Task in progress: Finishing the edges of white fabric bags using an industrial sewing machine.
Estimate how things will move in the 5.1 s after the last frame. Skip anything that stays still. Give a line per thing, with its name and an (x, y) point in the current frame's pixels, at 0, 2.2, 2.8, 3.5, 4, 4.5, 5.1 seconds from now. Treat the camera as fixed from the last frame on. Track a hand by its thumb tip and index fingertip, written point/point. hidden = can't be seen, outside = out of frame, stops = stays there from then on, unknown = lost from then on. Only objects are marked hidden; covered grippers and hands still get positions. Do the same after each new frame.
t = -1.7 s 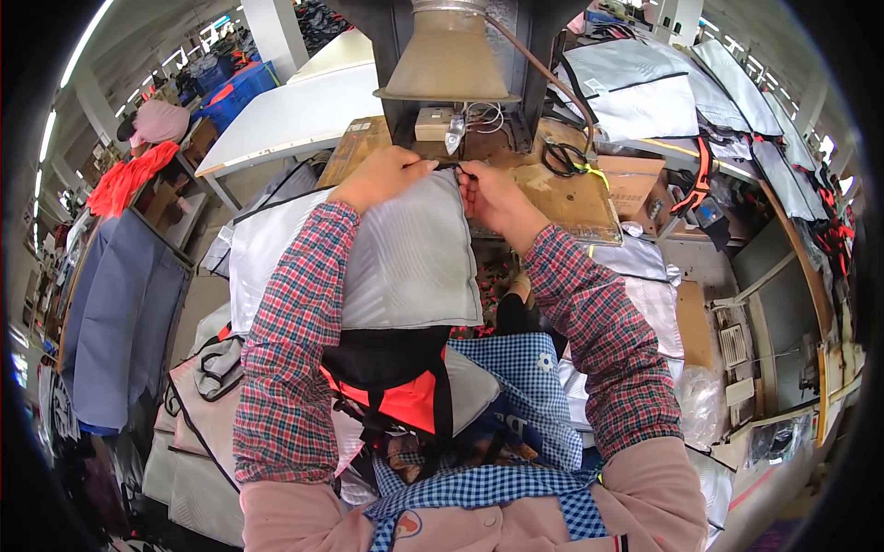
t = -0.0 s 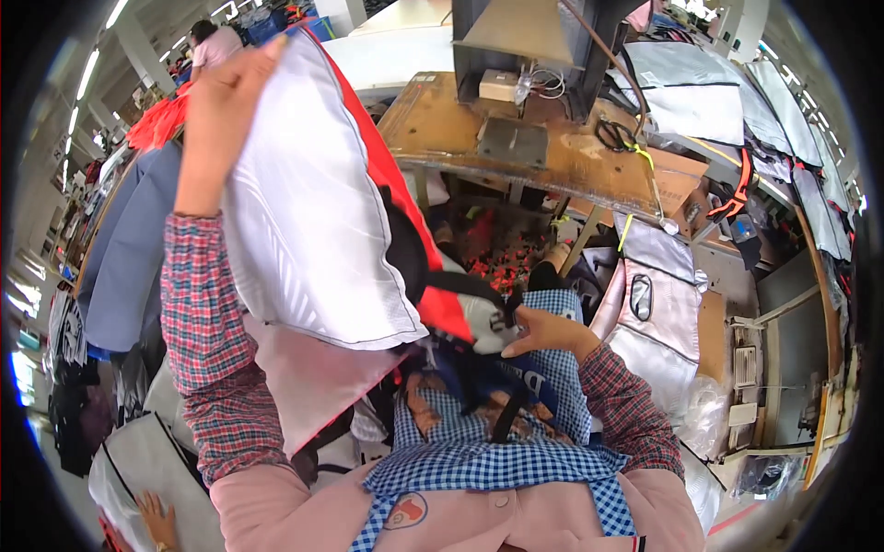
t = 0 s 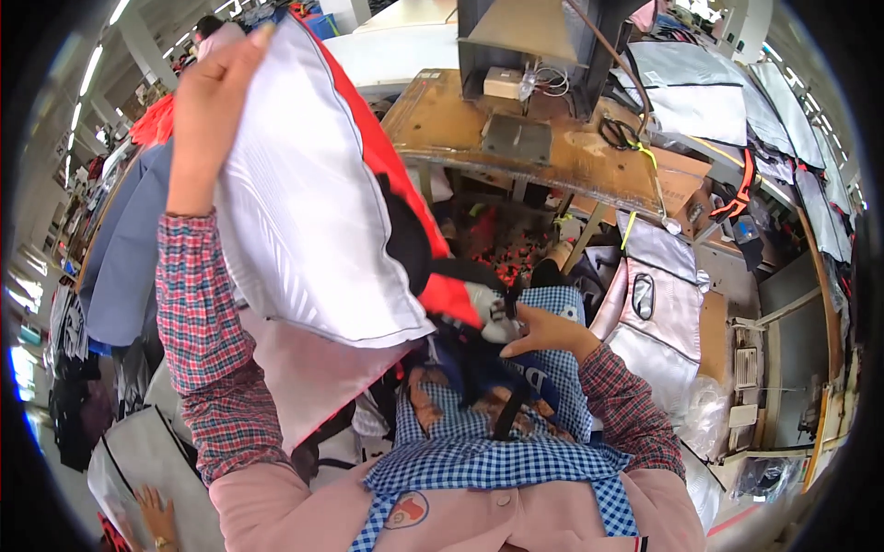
white fabric bag with black trim and red-black panel: (338, 235) (498, 342) (512, 345) (512, 328) (532, 285) (532, 256) (532, 254)
left hand: (269, 40)/(266, 53) (518, 429)/(533, 405) (548, 385)/(550, 375) (485, 193)/(476, 188) (501, 125)/(505, 139) (507, 102)/(511, 116) (505, 95)/(510, 108)
right hand: (506, 345)/(502, 307) (535, 240)/(543, 244) (547, 241)/(555, 247) (554, 205)/(570, 219) (574, 158)/(587, 172) (575, 134)/(593, 152) (573, 127)/(591, 145)

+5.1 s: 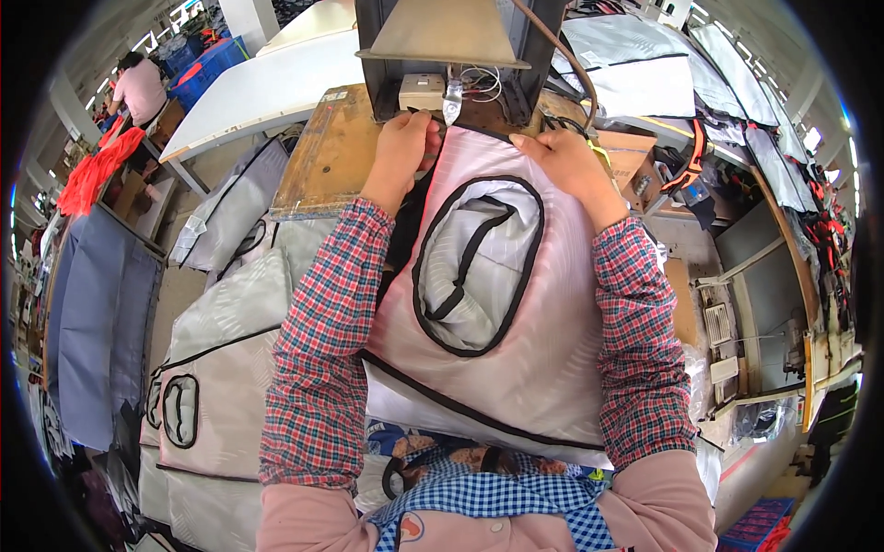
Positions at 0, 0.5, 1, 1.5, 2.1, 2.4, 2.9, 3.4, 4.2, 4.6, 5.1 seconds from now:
white fabric bag with black trim and red-black panel: (486, 304) (494, 318) (502, 425) (500, 433) (516, 341) (505, 298) (494, 262) (486, 252) (495, 248) (519, 285) (743, 290)
left hand: (426, 113)/(435, 128) (404, 113)/(412, 129) (419, 379)/(460, 346) (459, 322)/(475, 306) (436, 209)/(448, 211) (437, 164)/(440, 172) (435, 132)/(436, 138) (432, 123)/(433, 130) (378, 99)/(382, 104) (333, 216)/(337, 225) (399, 343)/(389, 329)
right hand: (517, 142)/(539, 158) (533, 150)/(557, 168) (484, 293)/(496, 290) (543, 372)/(542, 323) (537, 242)/(555, 246) (527, 203)/(549, 210) (517, 159)/(550, 175) (516, 150)/(546, 168) (526, 147)/(554, 166) (568, 171)/(579, 178) (853, 223)/(853, 220)

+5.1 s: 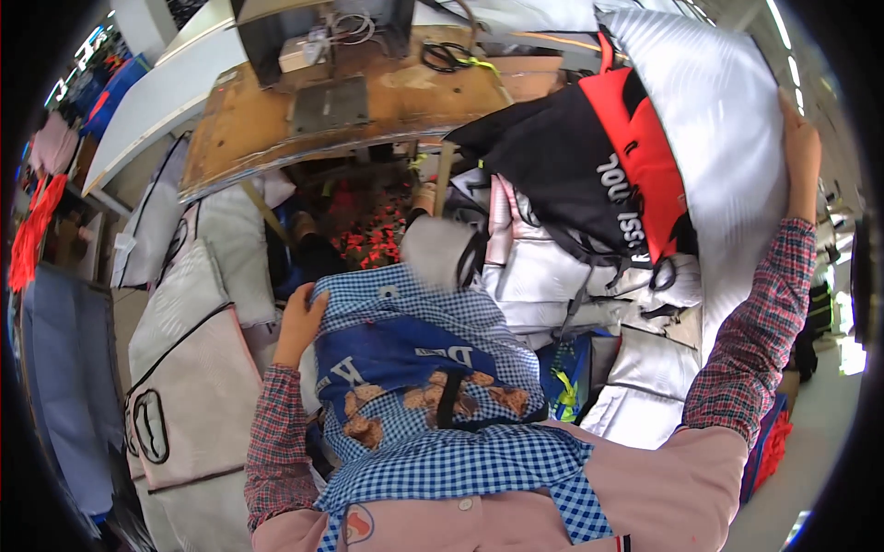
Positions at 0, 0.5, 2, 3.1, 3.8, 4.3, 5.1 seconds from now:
white fabric bag with black trim and red-black panel: (663, 166) (628, 226) (559, 167) stops
white fabric bag with black trim and red-black panel: (197, 442) (197, 442) (197, 442) (202, 460) (146, 469) (223, 408) (298, 386)
left hand: (323, 296)/(312, 286) (312, 291)/(310, 296) (306, 357)/(293, 345) (234, 422)/(262, 437) unknown
right hand: (782, 92)/(782, 93) (710, 207)/(710, 202) (532, 256)/(533, 259) (416, 250)/(418, 244) (245, 314)/(245, 300) (228, 240)/(212, 285) (345, 326)/(308, 284)

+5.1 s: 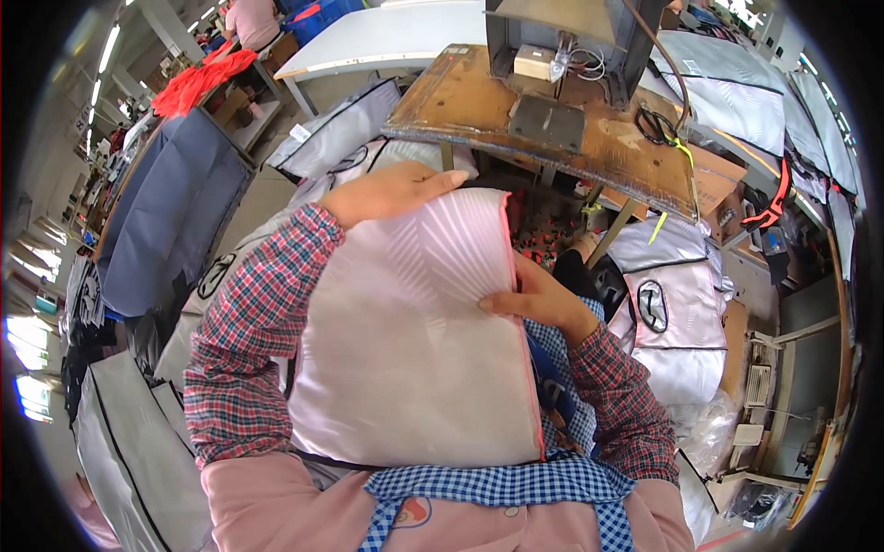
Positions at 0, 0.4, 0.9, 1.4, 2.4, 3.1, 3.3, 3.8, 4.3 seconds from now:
white fabric bag with black trim and red-black panel: (407, 331) (426, 269) (460, 238) (465, 227) (462, 225) (464, 223) (469, 221) (428, 292) (403, 330)
left hand: (461, 184)/(439, 196) (495, 126)/(480, 136) (518, 111)/(492, 121) (517, 99)/(494, 110) (516, 88)/(494, 95) (515, 86)/(494, 96) (518, 84)/(496, 95) (489, 146)/(469, 165) (465, 204)/(463, 194)
right hand: (488, 306)/(475, 257) (547, 189)/(536, 170) (560, 104)/(556, 109) (555, 97)/(555, 112) (555, 93)/(555, 100) (557, 91)/(555, 97) (567, 90)/(565, 96) (584, 202)/(584, 174) (497, 266)/(483, 264)

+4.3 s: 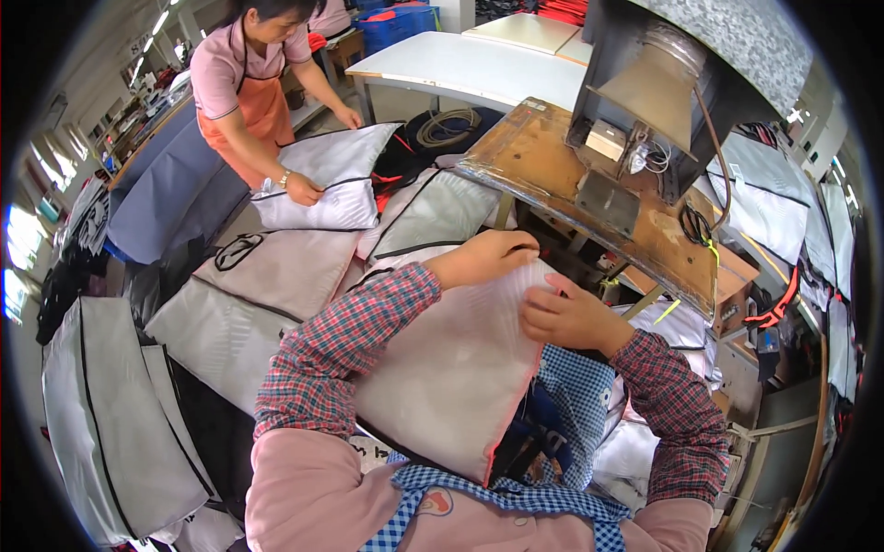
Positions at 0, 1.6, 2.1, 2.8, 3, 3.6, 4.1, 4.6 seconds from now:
white fabric bag with black trim and red-black panel: (449, 366) (500, 295) (532, 277) (545, 259) (546, 253) (548, 254) (520, 278) (634, 442)
left hand: (532, 262)/(528, 251) (584, 215)/(571, 210) (605, 200)/(595, 199) (612, 176)/(600, 176) (615, 173)/(603, 173) (616, 170)/(604, 171) (580, 151)/(564, 151) (770, 339)/(771, 313)
right hand: (543, 324)/(531, 320) (521, 396)/(520, 378) (633, 201)/(623, 204) (629, 179)/(623, 184) (633, 176)/(625, 180) (641, 176)/(634, 179) (583, 361)/(588, 300) (602, 435)/(612, 393)

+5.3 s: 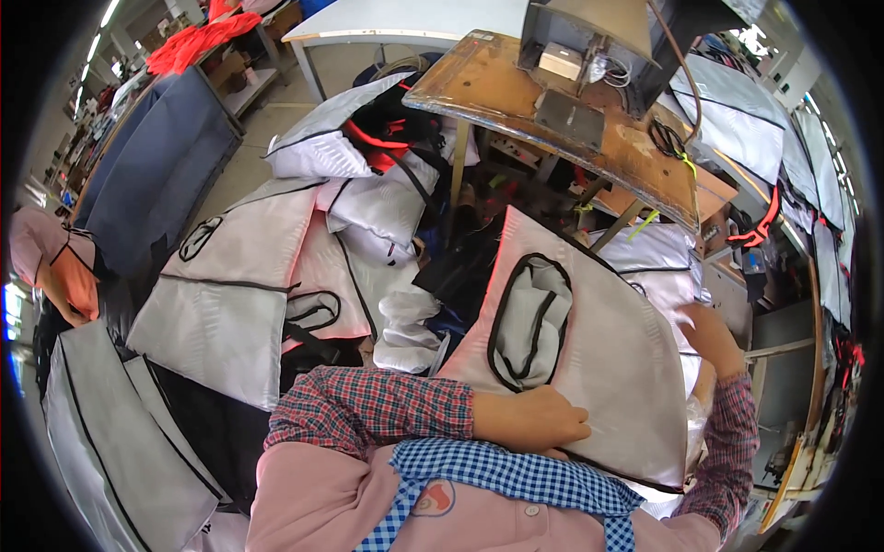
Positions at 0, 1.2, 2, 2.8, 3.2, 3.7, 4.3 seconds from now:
white fabric bag with black trim and red-black panel: (580, 352) (580, 303) (577, 252) (576, 247) (583, 251) (562, 330) (596, 312)
left hand: (557, 457)/(568, 434) (577, 117)/(572, 130) (573, 79)/(574, 95) (574, 73)/(577, 88) (566, 65)/(571, 79) (507, 224)/(503, 235) (548, 239)/(561, 224)
right hand: (682, 327)/(679, 310) (617, 165)/(626, 192) (618, 126)/(629, 145) (619, 121)/(629, 139) (627, 122)/(636, 139) (567, 210)/(583, 226) (609, 256)/(611, 246)

